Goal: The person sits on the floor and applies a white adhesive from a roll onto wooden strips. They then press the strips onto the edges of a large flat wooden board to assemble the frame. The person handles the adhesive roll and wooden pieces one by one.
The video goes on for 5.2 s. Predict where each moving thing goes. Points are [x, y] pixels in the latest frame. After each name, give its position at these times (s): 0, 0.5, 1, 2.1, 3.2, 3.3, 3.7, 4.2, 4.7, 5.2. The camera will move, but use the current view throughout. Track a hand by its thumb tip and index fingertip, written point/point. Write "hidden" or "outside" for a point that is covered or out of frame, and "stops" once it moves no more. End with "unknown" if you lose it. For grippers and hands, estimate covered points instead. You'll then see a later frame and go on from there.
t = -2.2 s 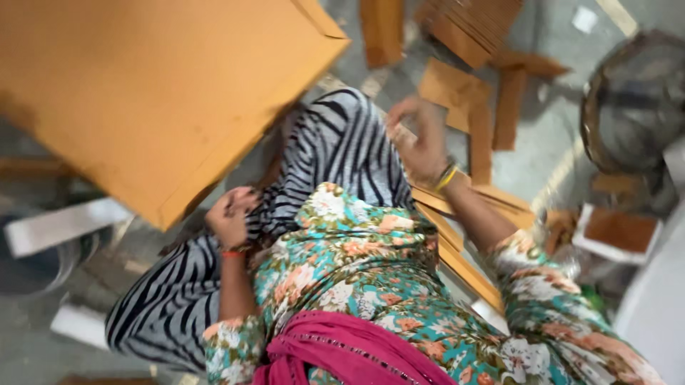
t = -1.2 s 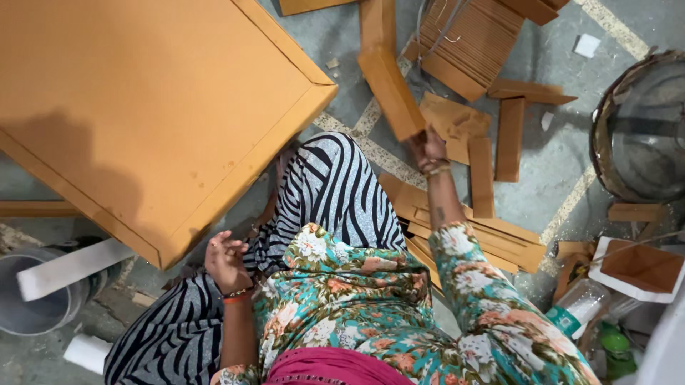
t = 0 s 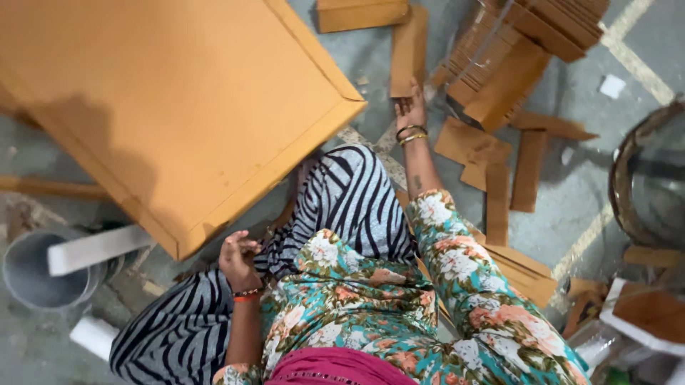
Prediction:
white foam applicator block: [98, 249] [98, 249] [98, 249] [98, 249] outside outside [5, 268] [38, 228] [45, 228] outside
brown angled strip: [408, 51] [404, 128] [206, 169] [137, 279] [154, 251] [150, 241] [147, 238] [74, 364] outside outside
brown angled strip: hidden hidden hidden [71, 297] outside stops
left hand: [229, 241]/[241, 233] [232, 236]/[241, 229] [224, 238]/[235, 233] [178, 274]/[144, 266] [185, 229]/[200, 222] [186, 229]/[198, 220] [191, 232]/[196, 219] [91, 362]/[107, 349] outside [21, 346]/[17, 336]
right hand: [417, 83]/[412, 81] [434, 141]/[433, 136] [279, 139]/[276, 132] [184, 243]/[170, 232] outside outside [6, 299]/[17, 281] [18, 226]/[46, 232] [20, 240]/[40, 250] outside

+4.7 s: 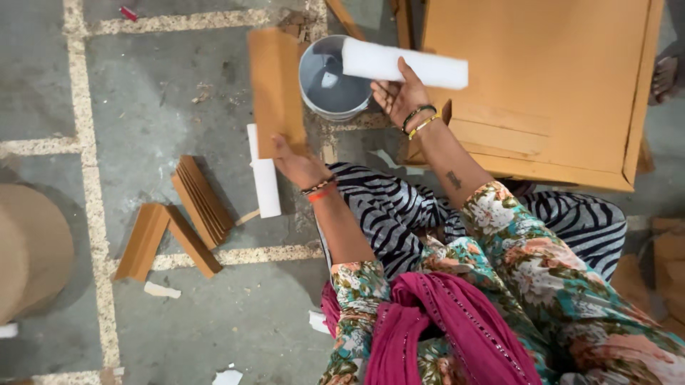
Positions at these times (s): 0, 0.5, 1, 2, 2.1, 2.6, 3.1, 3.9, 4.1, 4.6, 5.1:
white foam applicator block: [405, 65] [388, 37] [373, 13] [375, 22] [381, 21] [385, 9] [413, 37] [427, 44] [403, 82] [438, 29] [441, 11]
brown angled strip: [277, 93] [325, 80] [337, 73] [342, 74] [342, 75] [341, 74] [345, 85] [352, 79] [354, 69] [350, 77] [357, 75]
left hand: [273, 140]/[271, 128] [319, 121]/[319, 111] [332, 114]/[332, 104] [322, 112]/[329, 101] [321, 113]/[327, 101] [320, 112]/[326, 105] [329, 115]/[334, 103] [332, 115]/[341, 102] [317, 123]/[327, 103] [314, 120]/[333, 100] [322, 117]/[336, 105]
right hand: [402, 59]/[383, 74] [355, 65]/[366, 42] [358, 42]/[363, 25] [376, 42]/[386, 20] [375, 47]/[379, 22] [381, 16]/[388, 5] [361, 80]/[365, 53] [368, 77]/[367, 56] [360, 110]/[354, 95] [391, 53]/[387, 36] [398, 18]/[411, 8]

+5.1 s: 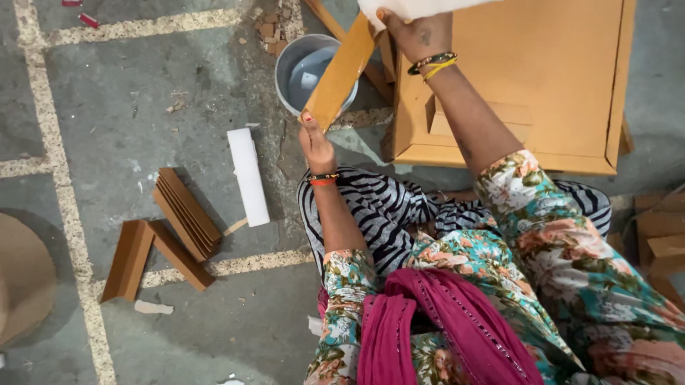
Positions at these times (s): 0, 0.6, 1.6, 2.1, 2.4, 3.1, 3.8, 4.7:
white foam applicator block: [423, 5] [458, 16] [430, 34] [438, 41] [414, 104] [415, 77] [442, 1] [429, 71]
brown angled strip: [341, 73] [333, 68] [341, 65] [343, 75] [339, 69] [353, 73] [358, 73] [375, 88]
left hand: [307, 117]/[321, 104] [284, 115]/[304, 94] [297, 111]/[312, 92] [302, 115]/[315, 98] [300, 116]/[314, 98] [311, 118]/[325, 100] [318, 120]/[335, 106] [340, 124]/[356, 110]
right hand: [380, 13]/[393, 2] [393, 33]/[398, 22] [398, 12]/[394, 1] [392, 39]/[401, 29] [374, 94]/[374, 81] [376, 69]/[379, 49] [398, 39]/[399, 14] [381, 99]/[385, 81]

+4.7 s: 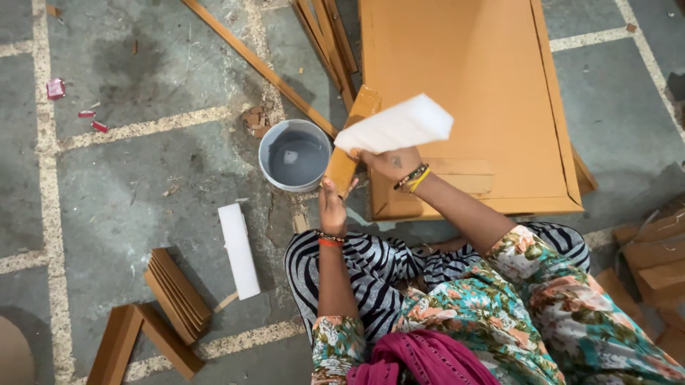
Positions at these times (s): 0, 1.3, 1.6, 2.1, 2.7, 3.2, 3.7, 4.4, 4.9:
white foam applicator block: [394, 126] [385, 159] [387, 165] [390, 202] [444, 178] [399, 169] [635, 241] [680, 368] [665, 346]
brown angled strip: [350, 144] [351, 137] [345, 137] [339, 137] [344, 143] [332, 147] [335, 150] [591, 198] [600, 204]
left hand: [322, 179]/[336, 165] [305, 188]/[341, 171] [302, 183]/[341, 169] [302, 183]/[320, 161] [307, 186]/[321, 169] [308, 191]/[319, 179] [318, 183]/[330, 177] [614, 188]/[612, 196] [527, 182]/[527, 186]
right hand: [356, 153]/[358, 138] [358, 187]/[344, 178] [363, 186]/[341, 174] [362, 197]/[339, 191] [406, 166]/[390, 160] [362, 206]/[362, 192] [627, 226]/[598, 211] [673, 349]/[653, 332] [646, 323]/[626, 317]

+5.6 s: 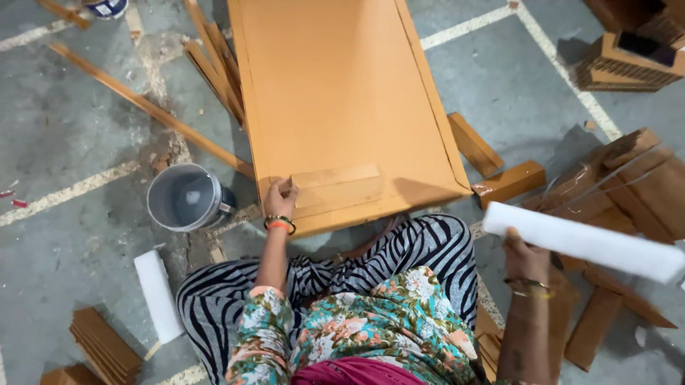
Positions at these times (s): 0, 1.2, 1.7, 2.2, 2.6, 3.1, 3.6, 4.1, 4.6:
white foam applicator block: [583, 242] [191, 172] [180, 165] [226, 160] [198, 145] [158, 170] [170, 141] [166, 197] [162, 147]
brown angled strip: [336, 188] [100, 216] [94, 215] [99, 219] [133, 209] [158, 194] [164, 193] [168, 198] [176, 192]
left hand: [295, 186]/[285, 181] [115, 250]/[108, 232] [105, 259]/[104, 243] [85, 272]/[93, 259] [109, 249]/[119, 239] [134, 229]/[136, 219] [135, 229]/[137, 216] [143, 230]/[146, 217] [144, 226]/[151, 212]
right hand: [510, 229]/[515, 225] [193, 193]/[204, 181] [178, 189]/[196, 186] [223, 159]/[218, 173] [196, 148]/[193, 158] [134, 178]/[145, 159] [154, 165]/[147, 142] [140, 220]/[125, 206] [136, 148]/[127, 135]

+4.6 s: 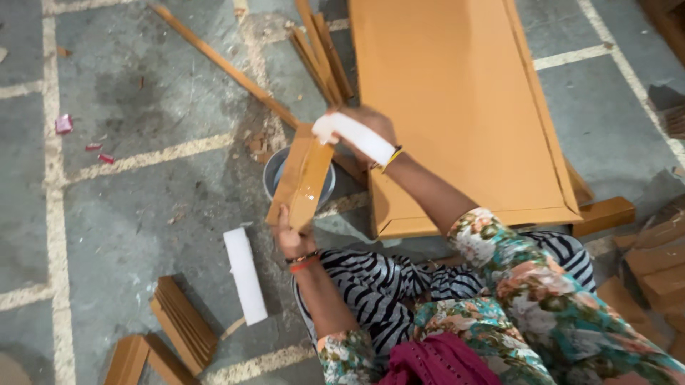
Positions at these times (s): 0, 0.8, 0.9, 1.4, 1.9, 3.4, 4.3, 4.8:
white foam applicator block: [354, 135] [353, 177] [360, 142] [346, 182] [369, 125] [434, 197] [418, 220] [413, 230]
brown angled strip: [302, 178] [299, 171] [301, 169] [297, 164] [314, 159] [378, 182] [371, 188] [371, 188]
left hand: [281, 206]/[285, 194] [281, 203]/[288, 187] [283, 202]/[290, 187] [287, 193]/[296, 177] [297, 188]/[307, 172] [341, 202]/[357, 196] stops
right hand: [329, 131]/[325, 118] [327, 185]/[316, 167] [333, 151]/[327, 132] [319, 201]/[310, 185] [342, 137]/[338, 120] [415, 187]/[419, 166] [395, 223]/[399, 202] [393, 226]/[393, 204]

